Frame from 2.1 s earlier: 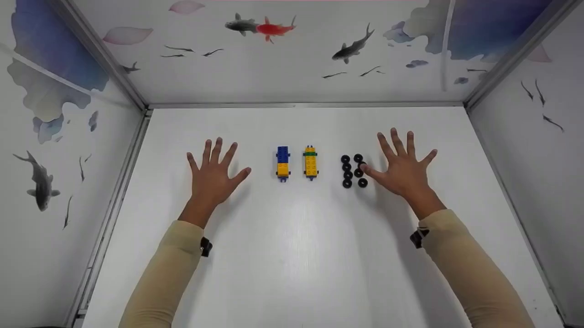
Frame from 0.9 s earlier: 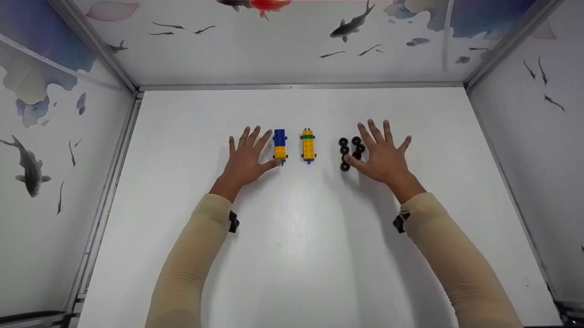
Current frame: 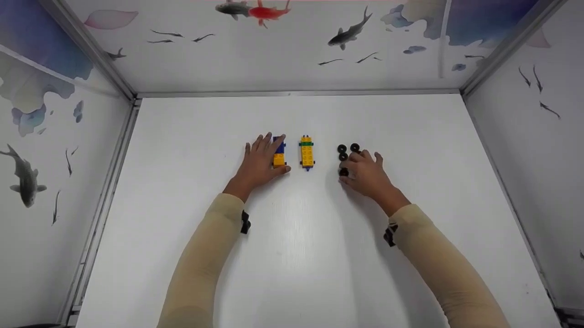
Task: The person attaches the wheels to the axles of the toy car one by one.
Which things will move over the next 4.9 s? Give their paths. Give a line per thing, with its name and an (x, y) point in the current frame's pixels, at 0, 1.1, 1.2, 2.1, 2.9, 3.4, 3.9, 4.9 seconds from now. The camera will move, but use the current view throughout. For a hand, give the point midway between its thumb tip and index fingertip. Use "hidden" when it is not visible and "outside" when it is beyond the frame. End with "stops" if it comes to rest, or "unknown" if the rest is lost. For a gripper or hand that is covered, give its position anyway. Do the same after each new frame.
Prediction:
black toy wheel: (343, 171) (344, 172) (345, 172) (349, 162) (349, 161) (343, 159) (336, 156) (319, 148)
right hand: (344, 176) (346, 177) (345, 177) (352, 164) (351, 162) (343, 162) (337, 158) (319, 151)

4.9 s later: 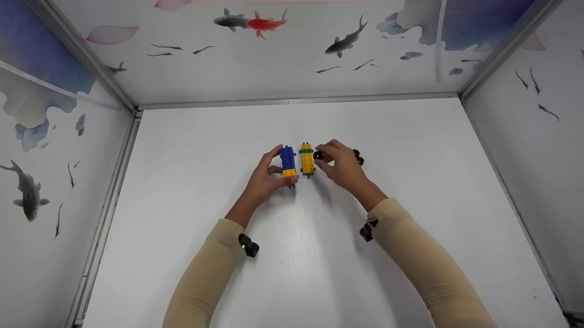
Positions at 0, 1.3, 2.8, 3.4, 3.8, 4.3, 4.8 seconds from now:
blue and yellow toy car body: (288, 165) (297, 168) stops
left hand: (295, 163) (303, 165) stops

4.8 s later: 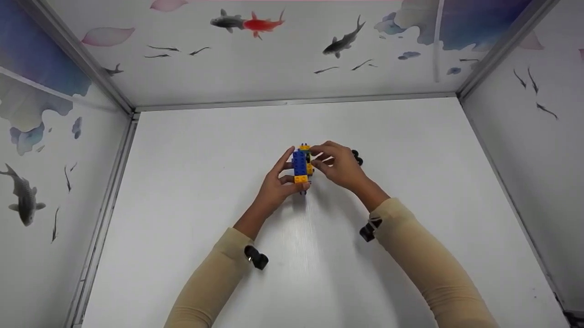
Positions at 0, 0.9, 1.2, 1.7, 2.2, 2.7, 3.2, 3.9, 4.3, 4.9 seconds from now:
black toy wheel: hidden hidden hidden (360, 174) (357, 171) (346, 169) (335, 171) (320, 179) (313, 181) (312, 182)
right hand: (315, 158) (346, 168) (355, 176) (358, 179) (357, 177) (348, 172) (337, 175) (321, 181) (316, 183) (315, 184)

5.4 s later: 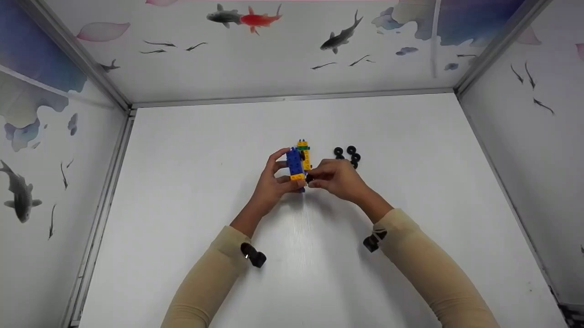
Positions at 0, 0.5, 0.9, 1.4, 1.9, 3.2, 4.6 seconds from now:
right hand: (312, 180) (310, 180) (310, 180) (310, 180) (310, 180) (311, 165) (305, 151)

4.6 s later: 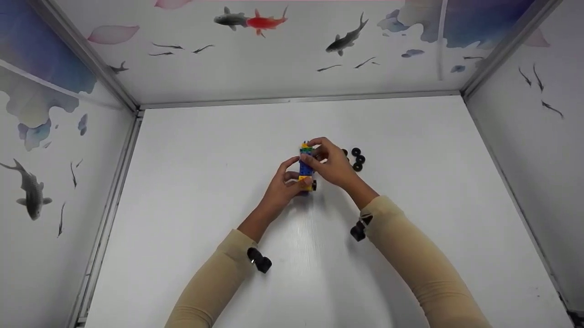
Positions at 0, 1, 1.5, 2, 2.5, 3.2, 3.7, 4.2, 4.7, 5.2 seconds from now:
black toy wheel: hidden hidden hidden (317, 176) (310, 184) (296, 190) (294, 188) hidden hidden hidden
black toy wheel: (314, 185) (305, 185) (299, 182) (294, 177) hidden hidden hidden (291, 164) stops
left hand: (309, 168) (302, 167) (299, 164) (295, 162) (294, 160) (299, 157) (304, 158) (307, 163) stops
right hand: (309, 152) (315, 155) (318, 160) (320, 169) (318, 178) (311, 192) stops

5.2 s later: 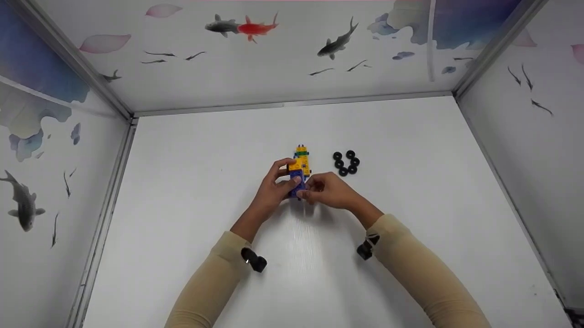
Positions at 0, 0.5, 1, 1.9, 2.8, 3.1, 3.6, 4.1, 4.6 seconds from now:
black toy wheel: (343, 171) (343, 171) (343, 171) (343, 171) (343, 169) (336, 164) (317, 164) (309, 168) (307, 168)
right hand: (307, 196) (309, 196) (310, 192) (344, 173) (344, 171) (337, 165) (319, 166) (313, 169) (311, 169)

